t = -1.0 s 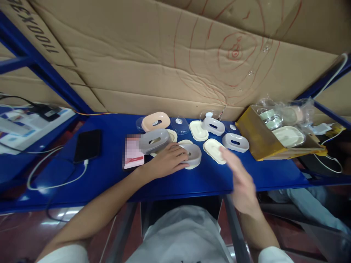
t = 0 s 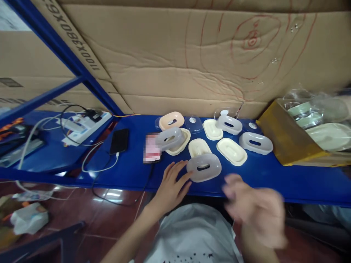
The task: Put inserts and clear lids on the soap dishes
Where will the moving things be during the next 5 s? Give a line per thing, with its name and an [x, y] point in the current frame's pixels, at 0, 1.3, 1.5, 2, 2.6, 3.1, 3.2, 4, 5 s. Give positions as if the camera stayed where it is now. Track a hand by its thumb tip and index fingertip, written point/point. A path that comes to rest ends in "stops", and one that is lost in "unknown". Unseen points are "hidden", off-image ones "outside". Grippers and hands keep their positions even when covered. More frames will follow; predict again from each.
gray slotted soap dish insert: [204, 167] [216, 166] [216, 166] [216, 160] [223, 155] [214, 154] [223, 153] [225, 169] [218, 168]
gray slotted soap dish insert: [169, 139] [193, 135] [193, 135] [193, 135] [191, 152] [195, 169] [196, 168] [184, 153] [177, 150]
cream soap dish base: [199, 148] [199, 148] [199, 148] [199, 148] [199, 148] [199, 148] [199, 148] [199, 148] [205, 179]
left hand: [184, 179]/[193, 171] [182, 164]/[184, 147] [184, 160]/[195, 154] [188, 145]/[190, 137] [185, 162]/[183, 158] [185, 179]/[193, 160] [186, 179]/[191, 163] [177, 161]/[181, 158] [189, 171]/[200, 163]
right hand: [214, 192]/[208, 176] [210, 177]/[210, 163] [211, 177]/[209, 165] [216, 173]/[211, 166] [220, 166]/[219, 157] [213, 168]/[210, 157] [217, 165]/[215, 154] [218, 181]/[212, 167] [212, 180]/[207, 171]

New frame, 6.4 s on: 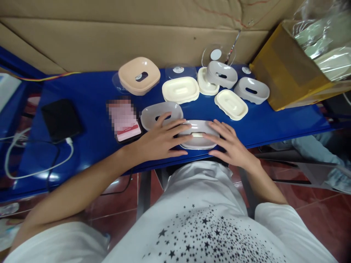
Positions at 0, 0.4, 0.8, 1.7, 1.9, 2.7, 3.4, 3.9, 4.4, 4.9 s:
gray slotted soap dish insert: [197, 134] [203, 132] [203, 133] [200, 132] [200, 132] [204, 137] [205, 135] [215, 115] [216, 115] [218, 115]
gray slotted soap dish insert: [161, 117] [161, 117] [161, 117] [161, 117] [161, 117] [161, 117] [161, 117] [163, 115] [159, 106] [181, 121]
cream soap dish base: [197, 140] [201, 135] [202, 135] [200, 134] [201, 133] [204, 140] [205, 138] [209, 132] [213, 125] [218, 117]
cream soap dish base: [180, 90] [180, 90] [180, 90] [180, 90] [180, 90] [180, 90] [180, 90] [180, 90] [192, 89] [189, 142]
cream soap dish base: [231, 104] [232, 110] [234, 114] [242, 106] stops
clear lid with round sticker: [217, 57] [217, 57] [217, 57] [221, 60] [218, 104] [204, 134] [206, 132] [215, 112] [217, 111] [219, 111]
left hand: [185, 150]/[192, 140] [185, 147]/[195, 138] [185, 143]/[190, 139] [185, 143]/[189, 139] [186, 144]/[192, 133] [186, 142]/[193, 136] [184, 140]/[197, 131] [170, 126]/[174, 112] [168, 114]/[170, 105] [185, 138]/[189, 128]
right hand: [212, 146]/[204, 131] [231, 123]/[232, 110] [237, 111]/[233, 99] [236, 60]/[230, 58] [237, 102]/[226, 95] [210, 152]/[209, 139] [213, 146]/[211, 135] [196, 108]/[191, 99] [196, 113]/[194, 109] [199, 146]/[196, 130]

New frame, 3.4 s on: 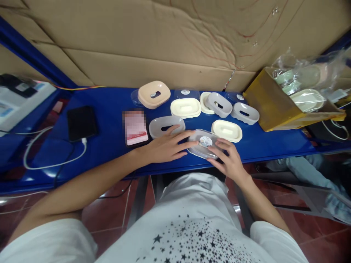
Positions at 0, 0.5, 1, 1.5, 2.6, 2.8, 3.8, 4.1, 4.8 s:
gray slotted soap dish insert: [204, 145] [213, 129] stops
gray slotted soap dish insert: [167, 128] [168, 127] [167, 118] [184, 132] [190, 144] [185, 139] [182, 132] [182, 136] [185, 140]
cream soap dish base: [204, 148] [207, 143] [211, 137] [215, 131] stops
cream soap dish base: [185, 107] [185, 107] [197, 108] [190, 150] [190, 147] [185, 141] [182, 134] [182, 138] [185, 142]
clear lid with round sticker: [205, 142] [213, 127] stops
clear lid with round sticker: [186, 94] [186, 94] [186, 94] [186, 94] [186, 94] [186, 95] [192, 127] [182, 133] [184, 138]
left hand: [185, 150]/[197, 142] [174, 136]/[179, 124] [174, 125]/[176, 119] [187, 147]/[190, 139] [182, 154]/[192, 146] [178, 149]/[185, 139] [178, 147]/[177, 112] [178, 151]/[183, 118] [180, 154]/[188, 126]
right hand: [210, 157]/[209, 146] [198, 123]/[193, 116] [198, 127]/[196, 123] [198, 156]/[196, 141] [204, 116]/[195, 110] [198, 98]/[190, 92] [196, 138]/[194, 125] [193, 144]/[185, 133] [194, 155]/[188, 140]

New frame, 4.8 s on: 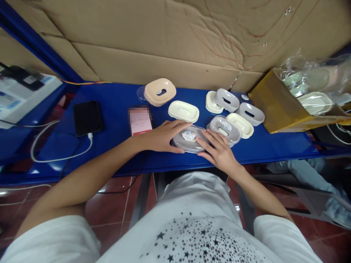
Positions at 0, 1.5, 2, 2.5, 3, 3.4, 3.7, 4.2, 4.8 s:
gray slotted soap dish insert: [227, 101] [228, 96] [212, 95] [187, 115] [187, 116] [187, 116] [187, 115] [185, 116] [188, 118]
gray slotted soap dish insert: [251, 114] [251, 114] [251, 114] [251, 114] [251, 114] [249, 113] [240, 112] [236, 114] [236, 114]
cream soap dish base: [184, 111] [183, 115] [186, 117] [187, 119] [186, 118] [186, 118] [186, 117] [185, 117] [189, 120]
clear lid with round sticker: [242, 98] [242, 98] [242, 98] [242, 98] [242, 98] [242, 98] [242, 98] [237, 97] [189, 113]
left hand: [185, 153]/[194, 125] [174, 124]/[178, 123] [176, 125]/[183, 116] [176, 125]/[182, 119] [176, 127]/[178, 121] [176, 127]/[177, 121] [177, 127]/[178, 122] [176, 127]/[177, 122] [180, 129]/[179, 105]
right hand: [199, 154]/[194, 139] [217, 112]/[212, 109] [214, 105]/[210, 101] [195, 125]/[186, 121] [228, 109]/[228, 101] [242, 118]/[240, 107] [238, 101]/[236, 95] [235, 104]/[239, 93] [188, 127]/[183, 108]

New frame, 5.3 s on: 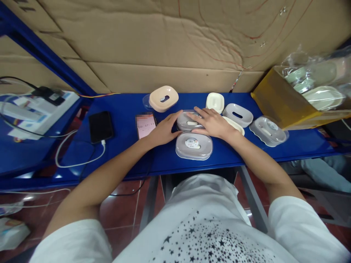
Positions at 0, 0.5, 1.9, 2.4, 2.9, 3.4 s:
gray slotted soap dish insert: [194, 146] [194, 146] [196, 121] [196, 118] stops
gray slotted soap dish insert: [191, 122] [190, 121] [175, 109] stops
gray slotted soap dish insert: [237, 115] [237, 115] [237, 115] [225, 130] [203, 140] [202, 143]
cream soap dish base: [194, 148] [194, 148] [196, 122] stops
cream soap dish base: [191, 123] [190, 122] [176, 110] stops
cream soap dish base: [233, 126] [233, 126] [222, 147] [205, 143] [205, 142] [202, 144]
cream soap dish base: [215, 102] [215, 102] [215, 102] [215, 102] [215, 102] [221, 116]
clear lid with round sticker: [194, 144] [194, 144] [197, 117] stops
clear lid with round sticker: [191, 118] [190, 118] [174, 106] stops
left hand: [185, 131]/[183, 111] [185, 130]/[182, 110] [190, 141]/[200, 126] [191, 154]/[195, 142] [192, 152]/[200, 142] [190, 151]/[196, 146]
right hand: [191, 132]/[188, 114] [190, 132]/[185, 115] [226, 160]/[219, 145] [232, 140]/[226, 133] [213, 152]/[201, 146] [222, 126]/[226, 123]

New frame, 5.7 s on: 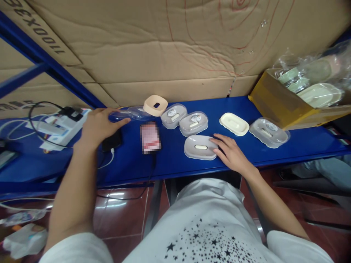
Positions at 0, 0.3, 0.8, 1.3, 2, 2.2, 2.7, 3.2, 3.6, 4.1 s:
gray slotted soap dish insert: [201, 147] [201, 147] [201, 147] [199, 149] [206, 150] [206, 150] [207, 150] [220, 132] [218, 119] [218, 119]
peach slotted soap dish insert: [155, 105] [155, 105] [155, 105] [155, 105] [155, 105] [155, 105] [155, 105] [151, 108] [151, 105] [182, 114]
cream soap dish base: [201, 148] [201, 148] [201, 149] [199, 151] [206, 152] [206, 152] [206, 152] [220, 134] [218, 120] [218, 120]
cream soap dish base: [234, 123] [234, 123] [234, 123] [234, 123] [234, 123] [234, 123] [234, 123] [234, 123] [237, 115] [238, 143]
clear lid with round sticker: [123, 114] [116, 114] [202, 144] [200, 147] [206, 148] [206, 148] [207, 148] [220, 130] [219, 116] [219, 116]
left hand: [130, 118]/[120, 112] [124, 115]/[107, 110] [197, 157]/[204, 140] [192, 164]/[196, 144] [196, 161]/[203, 142] [197, 160]/[204, 143] [197, 159]/[204, 143] [166, 115]/[163, 104] [157, 111]/[153, 107] [180, 128]/[181, 119]
right hand: [214, 151]/[209, 140] [214, 151]/[209, 139] [213, 159]/[207, 143] [208, 162]/[197, 152] [212, 165]/[214, 152] [212, 164]/[214, 152] [211, 166]/[212, 151] [222, 145]/[225, 130] [237, 126]/[238, 119] [239, 158]/[230, 152]

